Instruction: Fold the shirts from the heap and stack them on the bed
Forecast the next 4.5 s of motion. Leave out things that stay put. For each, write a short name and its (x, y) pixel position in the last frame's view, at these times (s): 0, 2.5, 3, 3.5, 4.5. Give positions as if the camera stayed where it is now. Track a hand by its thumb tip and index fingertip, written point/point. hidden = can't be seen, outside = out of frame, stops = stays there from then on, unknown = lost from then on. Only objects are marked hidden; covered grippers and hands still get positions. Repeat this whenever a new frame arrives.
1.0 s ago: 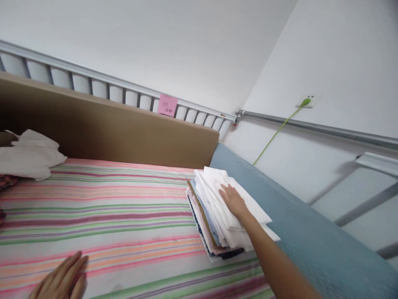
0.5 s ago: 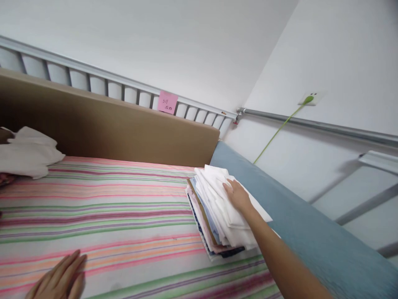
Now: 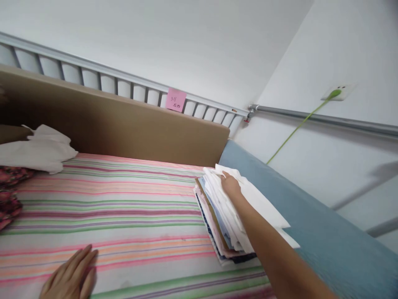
white short-sleeved blouse with front ties: (40, 151) hidden (14, 141) outside outside

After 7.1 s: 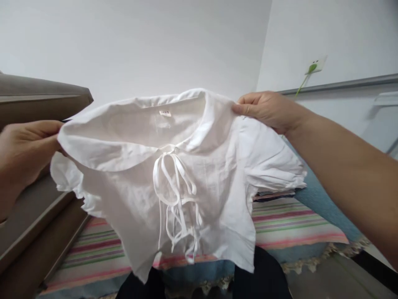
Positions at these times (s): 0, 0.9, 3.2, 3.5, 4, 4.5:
white short-sleeved blouse with front ties: (177, 183) (176, 187) (185, 218) (184, 213) (184, 201) (186, 206)
right hand: (227, 112)/(234, 120) (216, 195)/(214, 197) (227, 225)/(222, 223) (199, 223)/(194, 213) (194, 210)/(187, 204) (194, 184)/(192, 179)

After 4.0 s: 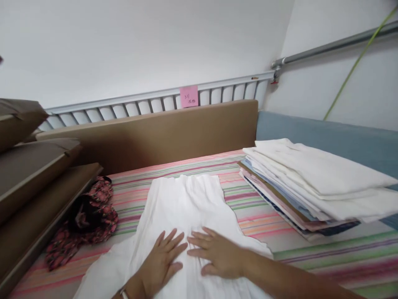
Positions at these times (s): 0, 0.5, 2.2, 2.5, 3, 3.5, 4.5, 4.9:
white short-sleeved blouse with front ties: (183, 237) (187, 235) (189, 234) (189, 230) (190, 229) (190, 236) (190, 265) (186, 265)
left hand: (177, 257)/(186, 239) (169, 195)/(167, 188) (155, 180)/(155, 180) (158, 180)/(159, 181) (155, 183)/(152, 181) unknown
right hand: (203, 263)/(189, 245) (199, 197)/(195, 188) (217, 176)/(220, 178) (217, 176)/(220, 177) (217, 176)/(220, 177) (217, 176)/(220, 178) (207, 202)/(206, 191) (210, 237)/(206, 221)

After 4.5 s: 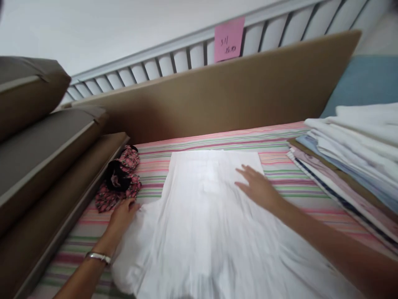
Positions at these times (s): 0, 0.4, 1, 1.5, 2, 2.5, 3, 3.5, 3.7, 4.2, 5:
white short-sleeved blouse with front ties: (211, 233) (208, 233) (204, 222) (192, 211) (193, 205) (191, 208) (201, 211) (200, 230) (202, 236) (207, 231) (203, 236)
left hand: (140, 202)/(137, 198) (138, 211)/(137, 214) (153, 201)/(154, 202) (154, 200)/(155, 202) (156, 203)/(158, 204) (151, 198)/(154, 195) (181, 207)/(178, 193) (181, 209)/(178, 193) (200, 274)/(206, 251) outside/(232, 272) outside/(261, 279)
right hand: (238, 181)/(238, 169) (238, 217)/(234, 200) (187, 204)/(186, 192) (168, 160)/(171, 160) (172, 154)/(175, 153) (170, 154)/(173, 152) (222, 176)/(223, 165) (250, 229)/(244, 207) (275, 273)/(264, 243) outside outside

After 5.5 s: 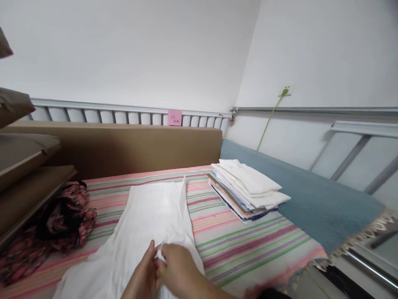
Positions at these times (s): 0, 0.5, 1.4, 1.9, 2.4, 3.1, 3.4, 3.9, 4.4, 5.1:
white short-sleeved blouse with front ties: (152, 237) (148, 245) (145, 260) (147, 254) (166, 245) (166, 253) (166, 254) (167, 254) (167, 256) (167, 258)
left hand: (158, 238)/(170, 244) (160, 258)/(163, 257) outside (73, 271)/(73, 271) (179, 268)/(182, 256) outside/(138, 289) outside outside outside (159, 295)/(161, 271)
right hand: (163, 257)/(162, 257) (177, 252)/(174, 244) (166, 285)/(165, 257) (154, 295)/(151, 265) (161, 290)/(157, 272) (183, 260)/(183, 235) (174, 251)/(176, 219) (205, 285)/(194, 258) outside (185, 294)/(176, 267)

